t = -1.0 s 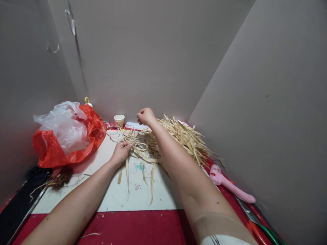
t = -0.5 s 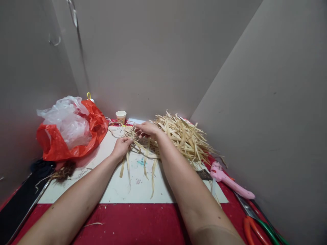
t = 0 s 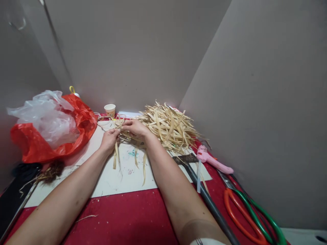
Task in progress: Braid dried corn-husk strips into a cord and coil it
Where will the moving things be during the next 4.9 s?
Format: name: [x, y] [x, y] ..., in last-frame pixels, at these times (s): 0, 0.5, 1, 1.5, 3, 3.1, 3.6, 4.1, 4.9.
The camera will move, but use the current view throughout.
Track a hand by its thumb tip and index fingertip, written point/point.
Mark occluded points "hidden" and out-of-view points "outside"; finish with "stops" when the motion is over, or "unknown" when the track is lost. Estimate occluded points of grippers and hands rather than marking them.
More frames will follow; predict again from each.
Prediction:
small bunch of corn-husk strips: [117, 150] [117, 151] [117, 152] [117, 153] [122, 158] [121, 159] [121, 157] [115, 150] [95, 142]
thin corn-husk cord: [106, 125] [106, 125] [106, 125] [106, 125] [102, 123] [103, 123] [117, 122] [123, 124] [127, 124]
left hand: [123, 129]/[120, 134] [124, 130]/[121, 135] [123, 130]/[120, 136] [119, 128]/[118, 134] [126, 143]/[127, 144] [126, 142]/[126, 145] [127, 141]/[127, 145] [123, 142]/[122, 145] [103, 134]/[101, 132]
right hand: [121, 129]/[122, 131] [123, 134]/[124, 136] [133, 133]/[130, 134] [125, 135]/[127, 127] [109, 129]/[110, 127] [111, 127]/[111, 127] [122, 118]/[120, 115] [132, 127]/[130, 126] [131, 131]/[128, 130]

